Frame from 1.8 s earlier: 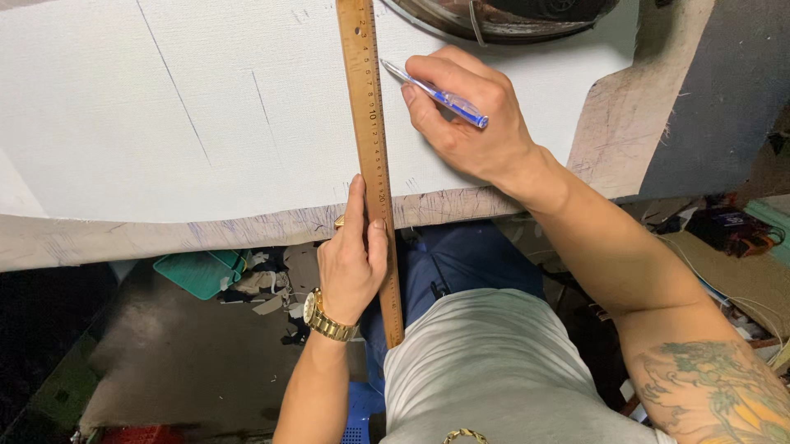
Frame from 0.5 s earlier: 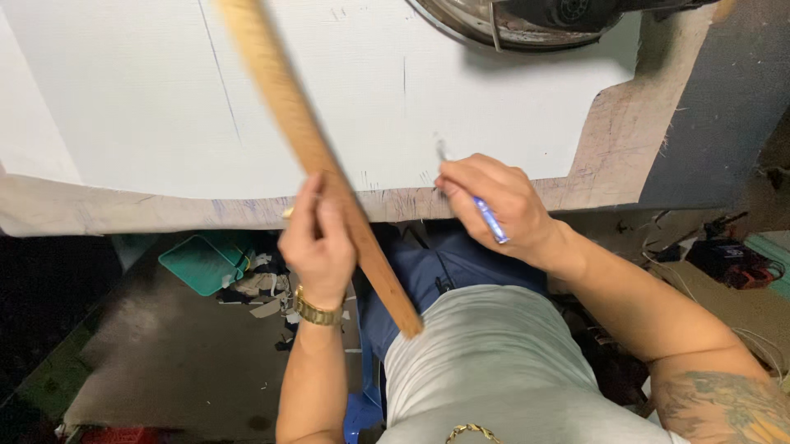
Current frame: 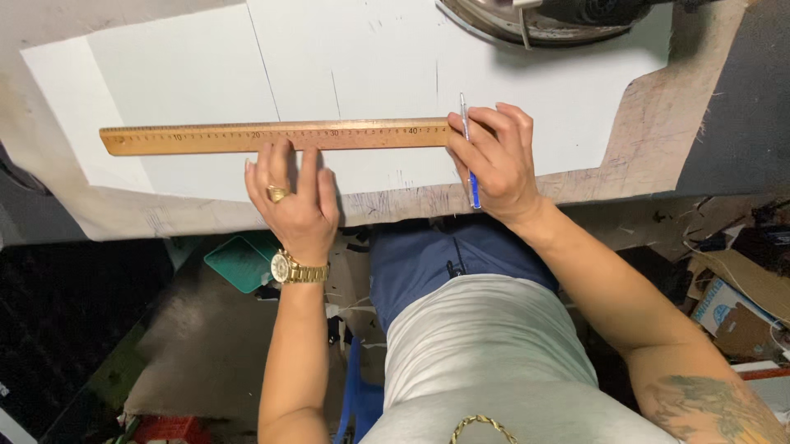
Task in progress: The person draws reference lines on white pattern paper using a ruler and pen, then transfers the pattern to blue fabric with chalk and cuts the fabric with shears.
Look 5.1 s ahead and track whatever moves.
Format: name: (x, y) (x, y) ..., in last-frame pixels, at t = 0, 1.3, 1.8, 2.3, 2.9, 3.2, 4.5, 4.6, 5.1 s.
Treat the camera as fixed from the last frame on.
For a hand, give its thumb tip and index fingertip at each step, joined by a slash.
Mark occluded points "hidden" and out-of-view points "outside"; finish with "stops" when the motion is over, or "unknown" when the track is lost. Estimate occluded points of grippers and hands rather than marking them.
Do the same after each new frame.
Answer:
blue ballpoint pen: (469, 153) (457, 118) (458, 106) (462, 96) (458, 93) (464, 89) (345, 137) (333, 131) (350, 125)
left hand: (325, 167)/(315, 146) (310, 163)/(293, 135) (307, 165)/(292, 138) stops
right hand: (446, 139)/(445, 137) (434, 94)/(434, 90) (430, 94)/(431, 93) (430, 86)/(432, 90) (427, 84)/(429, 86) (429, 82)/(430, 81) (317, 124)/(316, 119) (305, 119)/(304, 116) (324, 108)/(320, 109)

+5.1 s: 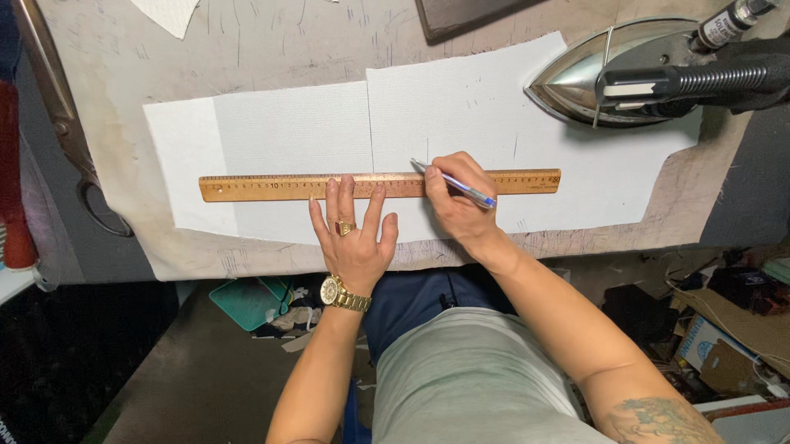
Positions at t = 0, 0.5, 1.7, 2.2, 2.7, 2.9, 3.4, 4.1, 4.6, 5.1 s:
wooden ruler: (380, 185) (380, 185) (380, 185) (380, 185) (378, 193) (384, 189) (396, 179) stops
blue ballpoint pen: (453, 183) (426, 185) hidden hidden (422, 90) (540, 237) (570, 192) stops
left hand: (390, 212)/(383, 186) (390, 213)/(382, 186) (387, 213)/(381, 191) (227, 265)/(234, 270) (208, 216)/(201, 199) (204, 191)/(188, 181) (207, 183)/(205, 199) (214, 186)/(213, 199) stops
right hand: (431, 167)/(425, 167) (404, 172)/(403, 172) outside unknown

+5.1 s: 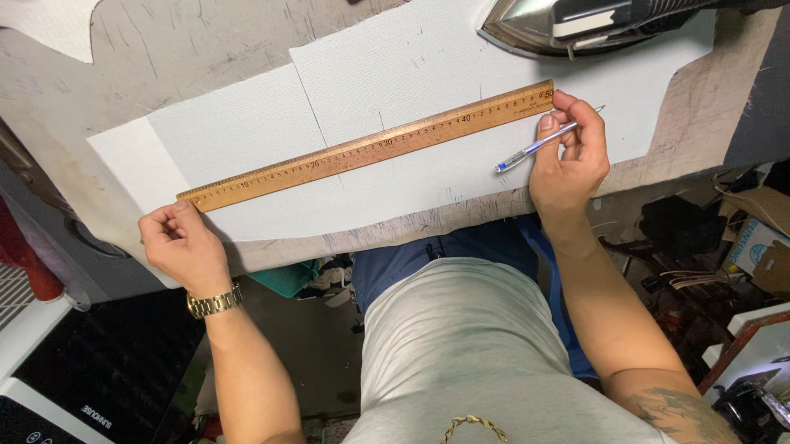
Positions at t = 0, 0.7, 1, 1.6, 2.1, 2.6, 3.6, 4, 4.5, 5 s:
wooden ruler: (368, 149) (368, 150) (369, 149) (369, 149) (370, 150) (368, 150) (352, 155) stops
blue ballpoint pen: (548, 141) (549, 140) (549, 139) (550, 139) (550, 139) (551, 140) (454, 168) (327, 145) (377, 121) (309, 149)
left hand: (178, 204)/(181, 214) (181, 204)/(181, 214) (181, 204)/(182, 215) (181, 203)/(183, 215) (183, 205)/(183, 215) (181, 203)/(181, 214) (402, 180)/(392, 156) (383, 184)/(376, 166) (389, 182)/(383, 168) (392, 176)/(384, 170)
right hand: (550, 119)/(561, 96) (550, 119)/(563, 98) (551, 118)/(565, 97) (551, 119)/(563, 97) (552, 119)/(563, 97) (553, 119)/(564, 97) (423, 168)/(417, 154) (305, 155)/(326, 174) (370, 130)/(396, 133) (300, 162)/(318, 160)

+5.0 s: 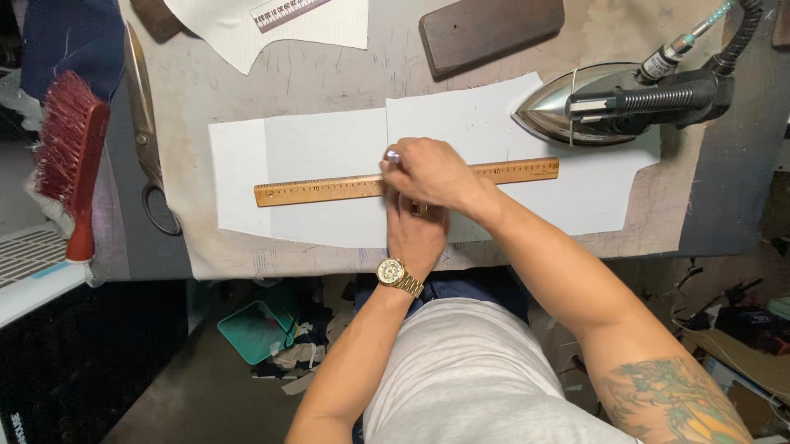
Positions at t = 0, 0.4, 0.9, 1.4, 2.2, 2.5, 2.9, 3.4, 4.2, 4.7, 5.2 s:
wooden ruler: (407, 181) (407, 181) (407, 181) (407, 181) (407, 181) (407, 181) (407, 181) (407, 181) (386, 209) (406, 190) (405, 174)
blue ballpoint pen: (391, 160) (379, 165) (491, 145) (423, 166) (450, 159) (538, 144) (362, 179) (539, 156) (432, 188) (433, 146) (427, 171)
left hand: (444, 197)/(437, 192) (443, 200)/(439, 190) (443, 205)/(443, 185) (443, 206)/(440, 192) (444, 207)/(441, 190) (445, 205)/(444, 182) (446, 202)/(439, 188) (445, 205)/(443, 183) (377, 243)/(381, 229) (385, 287)/(364, 263) (402, 275)/(381, 257)
right hand: (383, 166)/(392, 172) (378, 174)/(388, 175) (473, 158)/(474, 168) (421, 167)/(424, 170) (440, 160)/(438, 165) (523, 149)/(523, 160) (364, 184)/(364, 178) (525, 157)/(524, 159) (421, 195)/(410, 174) (438, 160)/(420, 135) (434, 171)/(411, 170)

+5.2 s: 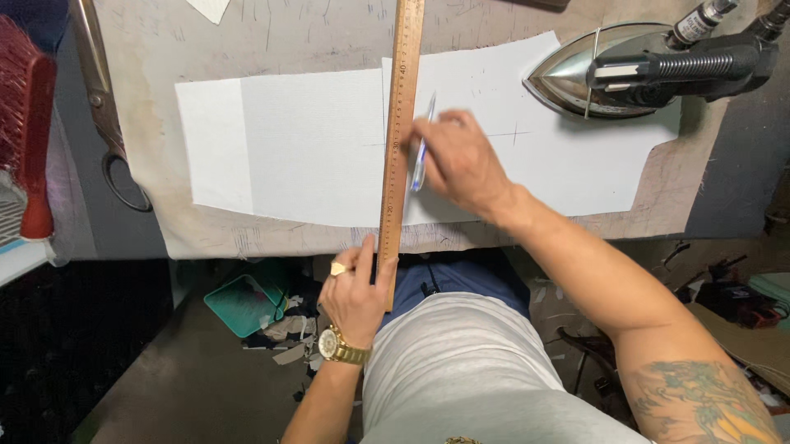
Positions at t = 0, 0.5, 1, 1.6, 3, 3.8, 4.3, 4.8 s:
blue ballpoint pen: (423, 143) (363, 257) (365, 251) stops
left hand: (395, 257)/(371, 237) (383, 235)/(384, 218) (395, 237)/(393, 215) (400, 241)/(394, 214) (400, 239)/(397, 214) stops
right hand: (432, 143)/(406, 141) (402, 136)/(403, 110) (394, 130)/(397, 109) stops

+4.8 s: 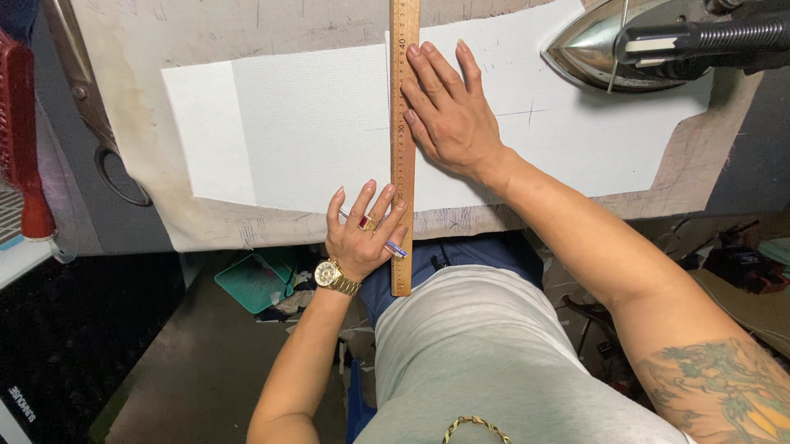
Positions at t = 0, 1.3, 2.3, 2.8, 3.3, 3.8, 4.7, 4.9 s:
blue ballpoint pen: (375, 234) (318, 181) (351, 152) (326, 108) (352, 65) (351, 63) (356, 71) (358, 96)
left hand: (404, 222)/(405, 200) (309, 152)/(341, 150) (361, 130)/(362, 119) (343, 98)/(343, 96) (367, 51)/(370, 56) (364, 46)/(373, 53) (368, 54)/(381, 67) (375, 83)/(379, 98)
right hand: (405, 110)/(402, 80) (411, 111)/(405, 68) (410, 128)/(407, 75) stops

